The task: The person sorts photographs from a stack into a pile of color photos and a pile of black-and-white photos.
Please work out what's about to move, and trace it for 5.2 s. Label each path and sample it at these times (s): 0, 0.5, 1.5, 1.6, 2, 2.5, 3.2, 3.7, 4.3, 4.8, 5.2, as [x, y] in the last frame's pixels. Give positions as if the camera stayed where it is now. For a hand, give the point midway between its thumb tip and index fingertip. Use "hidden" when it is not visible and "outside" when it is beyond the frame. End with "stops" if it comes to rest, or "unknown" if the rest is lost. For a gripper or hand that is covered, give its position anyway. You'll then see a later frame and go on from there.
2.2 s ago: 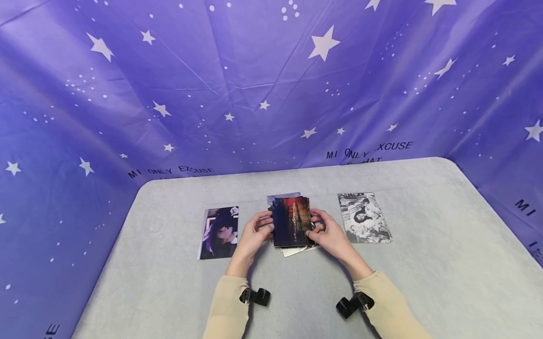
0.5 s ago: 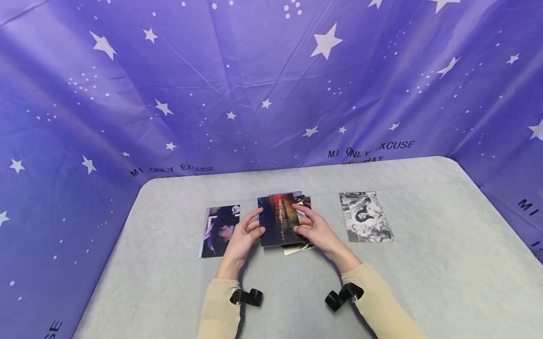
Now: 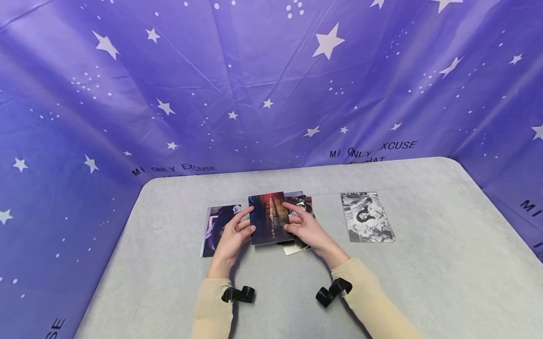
color photo of a red and blue sunset scene: [270, 218] [258, 221] [237, 228] [233, 228] [226, 230] [223, 231] stops
left hand: [258, 219] [245, 221] [222, 229] [219, 230] [214, 231] [210, 235] [208, 234] [205, 231] [210, 227] [219, 227] [230, 225]
right hand: [287, 216] [274, 220] [252, 228] [249, 227] [243, 228] [239, 229] [236, 230] [241, 236] [269, 233] [286, 230] [300, 225]

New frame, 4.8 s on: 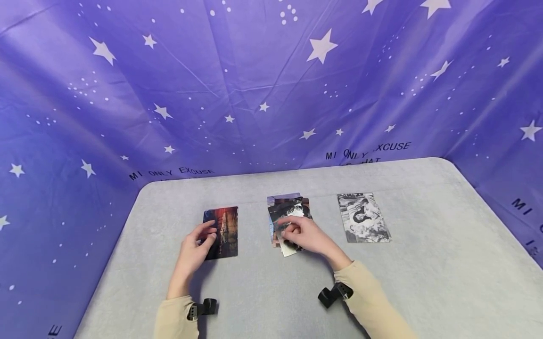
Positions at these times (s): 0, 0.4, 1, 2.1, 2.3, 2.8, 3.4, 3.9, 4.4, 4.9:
left hand: [217, 229] [227, 227] [242, 226] [274, 233] [274, 232] [274, 231] [275, 229] [275, 229] [278, 228] [288, 225]
right hand: [284, 231] [297, 227] [312, 222] [320, 221] [320, 220] [319, 220] [320, 220] [321, 219] [317, 223] [322, 223]

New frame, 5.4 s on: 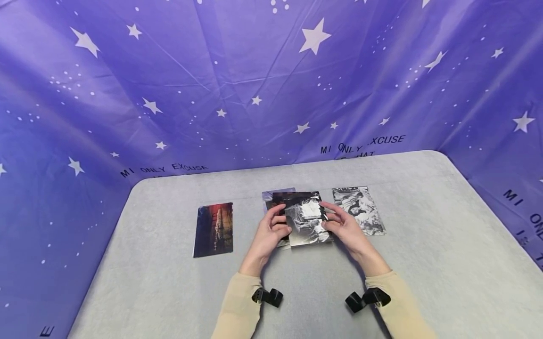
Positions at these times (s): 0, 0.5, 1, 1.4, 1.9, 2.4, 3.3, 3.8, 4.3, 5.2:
dark black-and-white photo with a bright patch: [305, 218] [311, 218] [322, 220] [335, 221] [346, 216] [354, 212] [357, 212] stops
left hand: [292, 218] [297, 218] [309, 219] [320, 221] [333, 215] [343, 211] [345, 210] [342, 211] [336, 215] [306, 200]
right hand: [326, 215] [332, 213] [342, 214] [352, 215] [364, 210] [374, 207] [375, 208] [375, 209] [376, 206] [339, 203]

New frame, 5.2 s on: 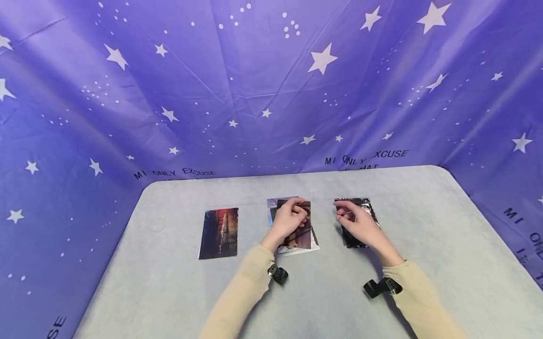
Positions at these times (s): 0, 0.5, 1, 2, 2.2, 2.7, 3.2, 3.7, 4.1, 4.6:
warm reddish-brown color photo of people: [294, 225] [294, 225] [294, 225] [292, 226] [291, 227] [284, 229] [275, 229] [262, 228] [252, 231] [237, 235]
left hand: [309, 208] [282, 215] [277, 220] [273, 225] [273, 227] [267, 226] [260, 227] [248, 227] [237, 230] [223, 236]
right hand: [341, 212] [328, 219] [320, 222] [313, 224] [310, 225] [301, 226] [292, 223] [279, 222] [268, 225] [253, 229]

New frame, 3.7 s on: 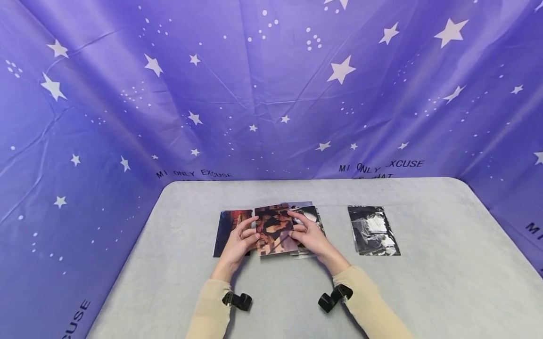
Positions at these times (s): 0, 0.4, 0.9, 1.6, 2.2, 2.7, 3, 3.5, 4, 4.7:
warm reddish-brown color photo of people: [276, 230] [266, 232] [251, 235] [236, 236] stops
left hand: [262, 228] [252, 230] [238, 235] [224, 234] [224, 231] [224, 232] [225, 230] [229, 229] [237, 228] [256, 228]
right hand: [293, 224] [282, 226] [267, 229] [255, 229] [251, 232] [252, 231] [257, 229] [273, 227] [284, 224] [306, 222]

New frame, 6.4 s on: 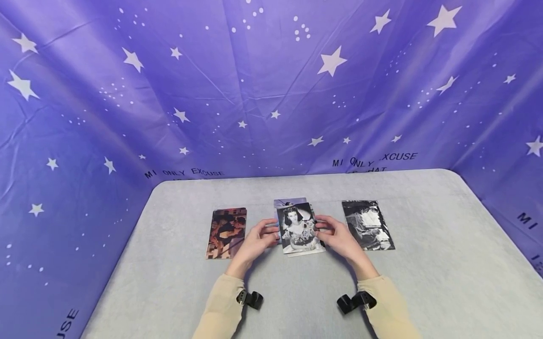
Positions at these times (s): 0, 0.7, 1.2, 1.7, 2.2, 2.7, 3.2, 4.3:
black-and-white portrait photo of a woman: [299, 228] [300, 227] [306, 227] [314, 226] [323, 225] [335, 225] [351, 227] [367, 225]
left hand: [281, 230] [284, 231] [289, 230] [298, 228] [307, 228] [319, 227] [337, 228] [355, 227]
right hand: [319, 226] [319, 225] [323, 227] [332, 226] [342, 225] [353, 222] [370, 224] [387, 226]

